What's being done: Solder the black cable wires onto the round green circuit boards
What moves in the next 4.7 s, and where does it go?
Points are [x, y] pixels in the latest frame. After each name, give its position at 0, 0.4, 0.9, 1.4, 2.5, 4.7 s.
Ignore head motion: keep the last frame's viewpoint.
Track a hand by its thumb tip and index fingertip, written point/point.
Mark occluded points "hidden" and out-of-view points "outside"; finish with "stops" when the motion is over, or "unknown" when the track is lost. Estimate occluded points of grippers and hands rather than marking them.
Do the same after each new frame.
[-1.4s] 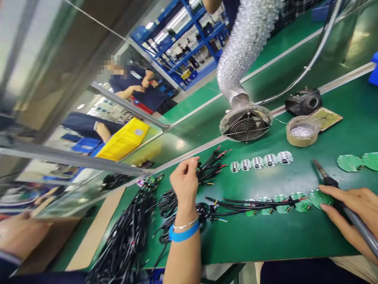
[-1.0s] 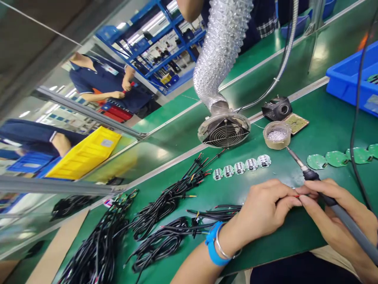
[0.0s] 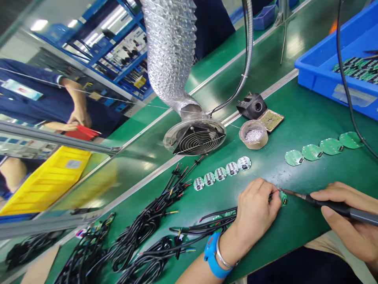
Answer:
soldering iron: [337, 208] [337, 209] [341, 206] [341, 206] [302, 156] hidden
strip of round green circuit boards with short leads: [248, 207] [249, 208] [249, 206] [248, 207] [247, 211] [256, 205]
coiled black cable: [152, 259] [152, 259] [151, 258] [151, 257] [138, 275] hidden
left hand: [275, 192]/[275, 196] [275, 191]/[275, 195] [276, 194]/[278, 195] [277, 193]/[278, 197] [278, 191]/[280, 195] outside/[103, 276]
right hand: [322, 203]/[314, 199] [323, 203]/[314, 200] [334, 201]/[325, 199] [327, 201]/[319, 199] [277, 150]/[267, 143] unknown

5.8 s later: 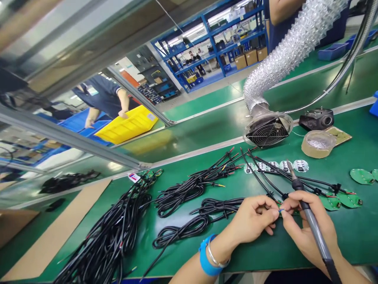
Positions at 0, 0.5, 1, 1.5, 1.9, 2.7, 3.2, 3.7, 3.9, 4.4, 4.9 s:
soldering iron: [311, 219] [296, 226] [318, 230] [323, 236] [320, 235] [316, 244] [320, 246] [320, 244] [322, 249] [332, 252] [334, 247]
coiled black cable: [220, 207] [222, 206] [220, 198] [220, 196] [221, 195] [219, 197] [221, 198] [223, 199] stops
left hand: [283, 212]/[276, 215] [268, 198]/[264, 207] [269, 210]/[271, 215] [268, 208]/[270, 214] [268, 208]/[270, 214] [271, 213]/[272, 213] [273, 212]/[273, 216] [272, 210]/[273, 216] [272, 211]/[273, 216] [272, 213]/[273, 215] [276, 217]/[274, 219]
right hand: [285, 211]/[289, 198] [276, 212]/[278, 210] [303, 217]/[295, 202] [310, 226]/[298, 219] [308, 224]/[299, 219] [301, 230]/[291, 221] [303, 230]/[295, 224] [304, 228]/[294, 221] [304, 235]/[295, 227] [325, 244]/[313, 236] [320, 242]/[311, 230]

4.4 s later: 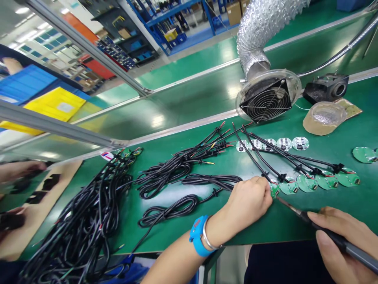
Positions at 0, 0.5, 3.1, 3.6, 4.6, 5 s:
soldering iron: [331, 235] [329, 227] [343, 207] [359, 212] [341, 221] [346, 211]
strip of round green circuit boards with short leads: [307, 183] [307, 183] [316, 186] [348, 187] [348, 187] [317, 182]
coiled black cable: [211, 181] [211, 180] [217, 173] stops
coiled black cable: hidden hidden [181, 166] [239, 208] [229, 230] [223, 197]
left hand: [265, 192]/[266, 195] [269, 197]/[267, 199] [163, 137]/[148, 152] [317, 206]/[304, 199] [288, 190]/[279, 202] [281, 189]/[282, 195]
right hand: [323, 227]/[310, 219] [314, 222]/[306, 211] [322, 204]/[317, 195] [319, 197]/[329, 188] [300, 208]/[321, 207] [322, 198]/[319, 182]

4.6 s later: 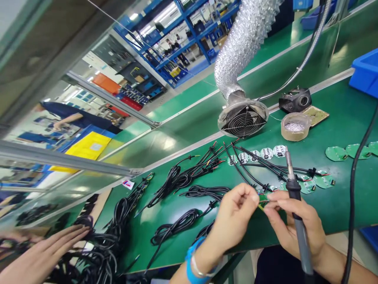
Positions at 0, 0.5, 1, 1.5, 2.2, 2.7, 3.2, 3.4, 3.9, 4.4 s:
soldering iron: [298, 217] [313, 209] [313, 216] [312, 217] [321, 205] [320, 213] [315, 223] [314, 223] [313, 224] hidden
strip of round green circuit boards with short leads: [291, 189] [285, 186] [283, 186] [283, 186] [284, 187] [285, 187] [283, 187] [283, 187] [283, 186] hidden
coiled black cable: [207, 233] [216, 210] [218, 209] [219, 209] [218, 207] [221, 204] stops
left hand: [257, 195]/[253, 207] [267, 195]/[268, 200] [266, 195]/[268, 200] [267, 194]/[269, 199] [267, 197]/[270, 197] stops
right hand: [272, 210]/[279, 206] [297, 199]/[288, 185] [305, 210]/[293, 204] [303, 211]/[290, 204] [315, 206]/[305, 195] [313, 213]/[303, 204] [300, 216]/[292, 207] [300, 217]/[292, 208] [297, 218]/[290, 207] unknown

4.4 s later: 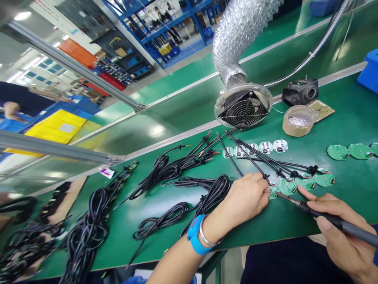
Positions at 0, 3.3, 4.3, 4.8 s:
soldering iron: hidden [366, 206] [369, 217] [327, 212]
coiled black cable: [211, 197] [230, 170] stops
coiled black cable: [162, 220] [252, 185] [257, 201] [217, 212]
left hand: [265, 195]/[264, 197] [257, 194]/[263, 170] [331, 204]/[302, 201] [288, 181]/[283, 188]

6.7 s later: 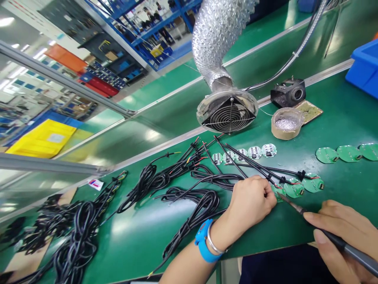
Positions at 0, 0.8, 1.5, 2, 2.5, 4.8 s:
soldering iron: [331, 235] [332, 246] [328, 252] [343, 241] [339, 241] hidden
coiled black cable: [197, 215] [195, 217] [195, 217] [196, 217] [196, 217] [186, 233]
left hand: [266, 193]/[269, 199] [272, 197]/[270, 200] [270, 196]/[271, 200] [272, 202]/[271, 204] [275, 203]/[272, 204] [265, 213]/[268, 199]
right hand: [317, 229]/[306, 220] [314, 230]/[302, 222] [315, 238]/[304, 231] [331, 233]/[318, 225] [326, 231]/[314, 225] unknown

